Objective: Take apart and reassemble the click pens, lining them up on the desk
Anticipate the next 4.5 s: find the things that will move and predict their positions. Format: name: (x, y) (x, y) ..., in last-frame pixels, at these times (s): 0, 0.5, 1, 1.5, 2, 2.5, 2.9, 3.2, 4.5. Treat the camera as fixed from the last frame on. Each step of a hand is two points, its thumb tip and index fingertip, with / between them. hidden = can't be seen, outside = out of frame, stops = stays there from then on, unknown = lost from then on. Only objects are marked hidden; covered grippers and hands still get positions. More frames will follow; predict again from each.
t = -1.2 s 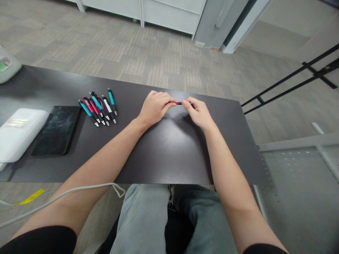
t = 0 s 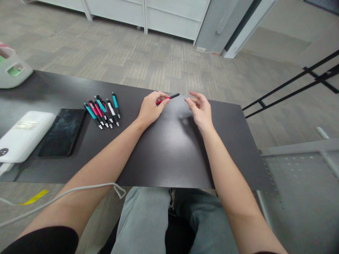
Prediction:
red click pen: (168, 98) (172, 103) (174, 105) (175, 106) (176, 106) (178, 105) (177, 106) (178, 106) (186, 105)
silver pen tip cone: (185, 99) (188, 100) (186, 105) hidden hidden hidden hidden hidden (195, 96)
left hand: (167, 100)/(168, 99) (170, 105)/(172, 105) (172, 106)/(173, 106) (175, 108)/(174, 107) (174, 106)/(174, 106) (174, 105)/(175, 107) (175, 108)/(174, 108) (174, 107)/(175, 110) (180, 109)/(177, 109)
right hand: (182, 96)/(186, 96) (184, 97)/(189, 99) (179, 100)/(186, 109) (181, 99)/(187, 112) (181, 96)/(189, 110) (184, 95)/(190, 108) (183, 96)/(190, 108) (185, 95)/(191, 107) (181, 96)/(184, 103)

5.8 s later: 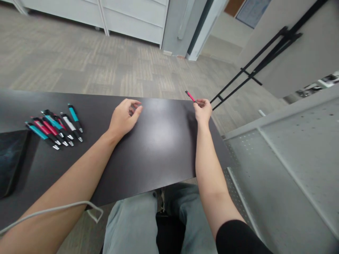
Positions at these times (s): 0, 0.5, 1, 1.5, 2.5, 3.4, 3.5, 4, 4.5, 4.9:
red click pen: (193, 99) (203, 112) stops
teal click pen barrel: (74, 114) (74, 114) (74, 114) (74, 114) (90, 113) (109, 73) (135, 70) (145, 109) stops
black pen grip section: (79, 126) (79, 126) (79, 126) (79, 126) (79, 126) (64, 80) (102, 63) (130, 104) (137, 102) (131, 100)
left hand: (140, 108)/(140, 106) (140, 109)/(140, 108) (145, 112)/(147, 112) (157, 118)/(156, 120) (155, 112)/(151, 120) (152, 114)/(151, 119) (153, 111)/(152, 115) (139, 96)/(142, 102) (127, 90)/(137, 100) (121, 90)/(134, 101)
right hand: (193, 104)/(197, 102) (202, 115)/(204, 114) (202, 109)/(205, 108) (85, 105)/(81, 103) (84, 108)/(76, 104) (111, 66)/(110, 59) (142, 71)/(142, 68) (140, 110)/(144, 112) (138, 109)/(140, 115) (138, 111)/(138, 114)

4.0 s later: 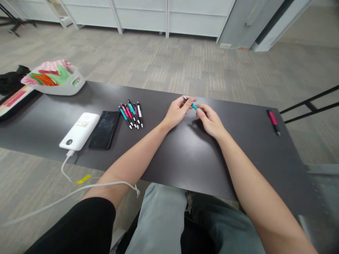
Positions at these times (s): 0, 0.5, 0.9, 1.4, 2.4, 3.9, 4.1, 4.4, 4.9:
black pen grip section: (189, 102) (200, 101) (194, 99) (196, 99) (195, 101) (200, 100) (197, 98) stops
left hand: (194, 95)/(195, 101) (187, 88)/(191, 98) (182, 88)/(189, 99) (189, 93)/(191, 97) (195, 89)/(193, 100) (196, 92)/(195, 102) (195, 90)/(193, 101) (192, 90)/(190, 101) (195, 93)/(191, 100)
right hand: (193, 109)/(195, 111) (193, 108)/(190, 113) (191, 109)/(189, 112) (194, 108)/(192, 112) (191, 108)/(192, 112) (194, 101)/(189, 116) (191, 107)/(185, 114) (189, 109)/(182, 107) (190, 109)/(190, 108)

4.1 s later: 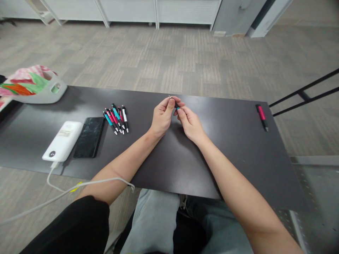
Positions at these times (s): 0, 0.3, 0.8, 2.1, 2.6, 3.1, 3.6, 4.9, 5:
teal click pen barrel: (180, 109) (179, 110) (182, 111) (184, 111) (186, 113) (190, 110) (198, 107) (194, 108) (194, 108)
black pen grip section: (174, 103) (173, 105) (175, 104) (177, 106) (177, 107) (167, 98) (176, 113) stops
white ink refill: hidden hidden hidden hidden hidden (180, 105) (191, 99) (187, 103) (187, 102)
small pen spring: hidden hidden hidden hidden hidden (177, 102) (188, 95) (183, 98) (183, 98)
left hand: (177, 91)/(178, 102) (173, 91)/(175, 102) (176, 95)/(175, 101) (182, 93)/(176, 102) (181, 93)/(175, 102) (165, 83)/(165, 92) (182, 110)/(177, 108) (177, 118)/(176, 105) (178, 118)/(176, 104)
right hand: (175, 108)/(171, 115) (174, 110)/(168, 108) (174, 110)/(177, 109) (176, 109)/(175, 111) (175, 109)/(177, 112) (180, 107)/(182, 111) (190, 99)/(191, 105) (185, 103)/(187, 108) (184, 103)/(186, 108)

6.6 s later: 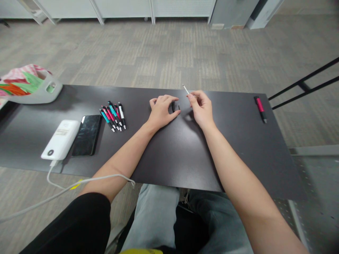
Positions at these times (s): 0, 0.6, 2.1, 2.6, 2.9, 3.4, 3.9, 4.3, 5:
black pen grip section: (173, 107) hidden hidden (174, 108) (173, 108) (166, 102) (169, 106) (172, 106) hidden
white ink refill: (187, 91) (179, 99) (182, 108) stops
left hand: (178, 111)/(179, 102) (181, 101)/(178, 98) (178, 112)/(183, 108) (177, 109)/(179, 110) (176, 109)/(179, 109) (171, 104)/(173, 100) (168, 112)/(171, 99) (170, 112)/(174, 101) (183, 117)/(179, 111)
right hand: (185, 91)/(187, 99) (177, 99)/(181, 105) (190, 100)/(194, 97) (189, 107)/(195, 94) (190, 109)/(193, 94) (186, 98)/(191, 87) (184, 98)/(192, 81) (184, 101)/(193, 84) (190, 90)/(195, 88)

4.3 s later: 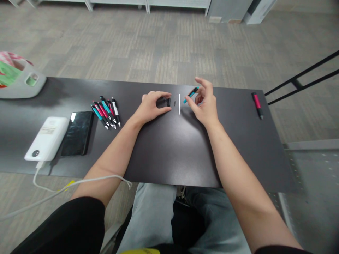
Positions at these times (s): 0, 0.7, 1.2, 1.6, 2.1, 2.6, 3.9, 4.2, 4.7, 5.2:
teal click pen barrel: (191, 95) (196, 91) (205, 84) (199, 89) (193, 93) (183, 102) (182, 102) (184, 101) (182, 101) (180, 102)
white ink refill: (180, 104) (180, 104) (190, 114) (179, 86) (173, 90) (172, 96) (171, 93) stops
left hand: (168, 109)/(171, 97) (180, 113)/(176, 107) (177, 113)/(177, 115) (164, 93)/(165, 92) (158, 90)/(159, 89) (170, 92)/(164, 82) (172, 85)/(161, 80) (172, 86)/(162, 82) (173, 88)/(163, 92) (173, 86)/(164, 90)
right hand: (182, 96)/(191, 79) (188, 85)/(193, 83) (205, 83)/(204, 80) (196, 87)/(197, 84) (186, 95)/(192, 89) (176, 104)/(178, 97) (177, 99)/(179, 97) (179, 98)/(182, 95) (176, 100)/(180, 95) (174, 102)/(177, 96)

